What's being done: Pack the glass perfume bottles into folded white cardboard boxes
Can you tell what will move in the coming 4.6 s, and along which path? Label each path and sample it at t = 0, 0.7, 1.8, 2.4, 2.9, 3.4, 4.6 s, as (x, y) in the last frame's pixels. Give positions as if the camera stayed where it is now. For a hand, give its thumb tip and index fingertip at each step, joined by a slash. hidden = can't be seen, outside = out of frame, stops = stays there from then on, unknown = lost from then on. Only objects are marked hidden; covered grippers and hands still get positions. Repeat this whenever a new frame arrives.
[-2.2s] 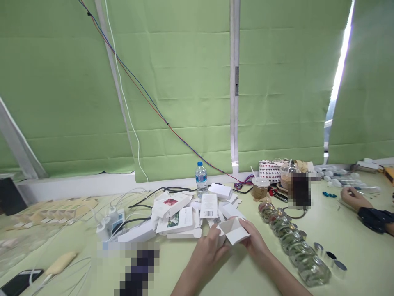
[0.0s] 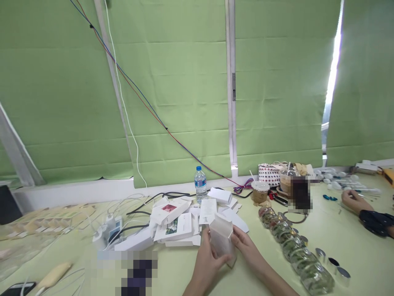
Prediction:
white printed perfume box: (222, 238) (217, 229) hidden (217, 220) stops
white cardboard insert: (236, 220) (235, 222) (222, 238) (217, 238) (216, 239) (217, 241) (233, 256)
left hand: (227, 254)/(214, 229) (214, 232)/(211, 230) (219, 258)/(215, 230) (210, 244)/(201, 216) (211, 244)/(202, 218) (215, 244)/(202, 221) (231, 231)/(235, 238)
right hand: (232, 234)/(223, 224) (234, 228)/(239, 214) (230, 263)/(230, 231) (236, 265)/(224, 231) (230, 264)/(219, 234) (232, 265)/(220, 233) unknown

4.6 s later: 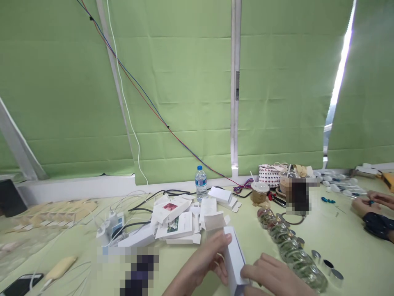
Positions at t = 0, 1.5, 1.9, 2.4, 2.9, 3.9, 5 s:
white printed perfume box: (215, 224) (215, 224) (217, 244) (220, 247) (217, 246) (225, 249) (227, 252)
white cardboard insert: (235, 261) (231, 217) (222, 218) (226, 224) (222, 231) (225, 233) (228, 236)
left hand: (231, 234)/(235, 240) (210, 236)/(209, 223) (212, 246)/(210, 220) (215, 248)/(214, 225) (213, 249)/(217, 232) (220, 255)/(219, 234) (220, 250)/(225, 234)

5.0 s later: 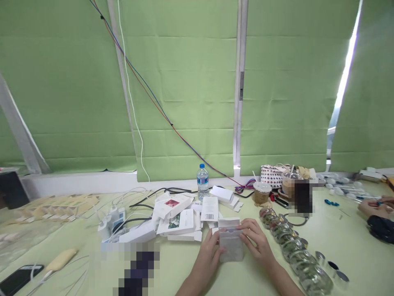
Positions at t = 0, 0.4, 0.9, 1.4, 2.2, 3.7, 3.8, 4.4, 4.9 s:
white printed perfume box: (231, 246) (230, 245) (230, 247) (231, 246) (234, 250) (235, 247) (237, 248) (236, 243) (217, 236)
left hand: (222, 247)/(227, 231) (222, 250)/(227, 231) (225, 243)/(226, 235) (224, 242)/(218, 223) (228, 248)/(224, 236) (224, 251)/(230, 232) (224, 252)/(228, 233) (231, 261)/(221, 222) (220, 241)/(226, 231)
right hand: (243, 235)/(239, 239) (243, 237)/(236, 242) (237, 240)/(232, 242) (244, 232)/(238, 226) (241, 230)/(238, 233) (247, 225)/(239, 228) (250, 225)/(241, 225) (261, 220)/(252, 226) (258, 220)/(251, 227)

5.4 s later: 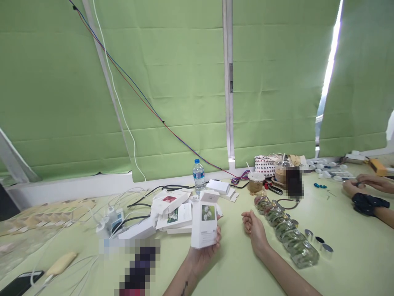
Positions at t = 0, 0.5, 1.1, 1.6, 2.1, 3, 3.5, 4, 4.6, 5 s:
white printed perfume box: (204, 224) (227, 227) stops
round glass perfume bottle: (305, 256) (305, 256) (305, 256) (285, 258) (267, 250) (256, 253) (254, 251) (257, 258) stops
silver perfume cap: (326, 252) (326, 252) (326, 252) (326, 252) (327, 247) (286, 256) (301, 259) (301, 261) stops
left hand: (212, 229)/(216, 219) (220, 235)/(220, 224) (224, 250)/(221, 237) (282, 272)/(283, 245) (260, 257)/(265, 245) (250, 260)/(256, 248) (248, 258)/(254, 246) (253, 258)/(260, 246) stops
right hand: (248, 209)/(243, 216) (255, 210)/(249, 213) (321, 252)/(311, 242) (297, 260)/(294, 252) (324, 245)/(327, 245) (285, 260)/(278, 247) (288, 271)/(282, 260) (269, 240)/(268, 238) (264, 236)/(262, 235) (262, 239)/(261, 240)

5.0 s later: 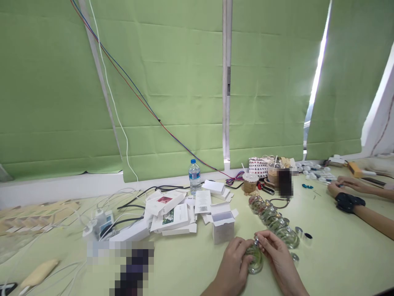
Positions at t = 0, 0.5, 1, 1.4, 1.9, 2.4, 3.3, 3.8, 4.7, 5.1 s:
round glass perfume bottle: (254, 258) (252, 257) (252, 257) (251, 257) (253, 255) (253, 255) (254, 257) (257, 263) (226, 205) (227, 216)
silver perfume cap: (295, 259) (295, 259) (295, 259) (295, 259) (283, 252) (272, 246) (253, 243) (247, 226) (237, 198) (236, 204)
left hand: (252, 256)/(257, 244) (252, 257)/(256, 244) (252, 255)/(254, 245) (247, 263)/(252, 253) (247, 263)/(252, 248) (248, 262)/(254, 248) (253, 260)/(257, 244) (263, 277)/(254, 245) (218, 239)/(205, 216) (218, 243)/(217, 219)
right hand: (258, 237)/(257, 238) (256, 238)/(255, 241) (256, 242)/(252, 240) (253, 246)/(246, 242) (289, 254)/(281, 244) (275, 243)/(270, 237) (262, 247)/(253, 240) (260, 265)/(256, 248) (235, 203)/(235, 195) (234, 211)/(233, 199)

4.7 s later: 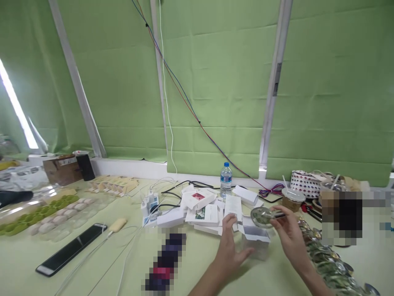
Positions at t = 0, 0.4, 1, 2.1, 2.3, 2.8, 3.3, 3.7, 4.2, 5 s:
white printed perfume box: (255, 243) (260, 245) (259, 241) (256, 241) (262, 238) (256, 236) (268, 241) (265, 250) (260, 235) (255, 238)
round glass perfume bottle: (262, 217) (261, 228) (260, 226) (258, 228) (270, 230) (283, 229) (281, 231) (280, 225) (275, 227) (256, 231)
silver perfume cap: (278, 215) (275, 220) (271, 219) (266, 224) (281, 219) (288, 221) (288, 221) (294, 218) (288, 219) (265, 228)
left hand: (250, 249)/(238, 221) (248, 252)/(248, 227) (250, 239)/(248, 220) (251, 241)/(246, 225) (251, 245)/(254, 231) (253, 260)/(265, 253) (252, 247)/(258, 237) (254, 242)/(247, 221) (248, 241)/(256, 227) (244, 242)/(249, 223)
right hand: (274, 218)/(274, 209) (271, 226)/(271, 212) (269, 224)/(266, 212) (270, 224)/(263, 224) (282, 218)/(274, 215) (288, 219)/(283, 217) (290, 218)/(283, 216) (296, 216)/(289, 213) (293, 219)/(284, 215) (267, 232)/(262, 229)

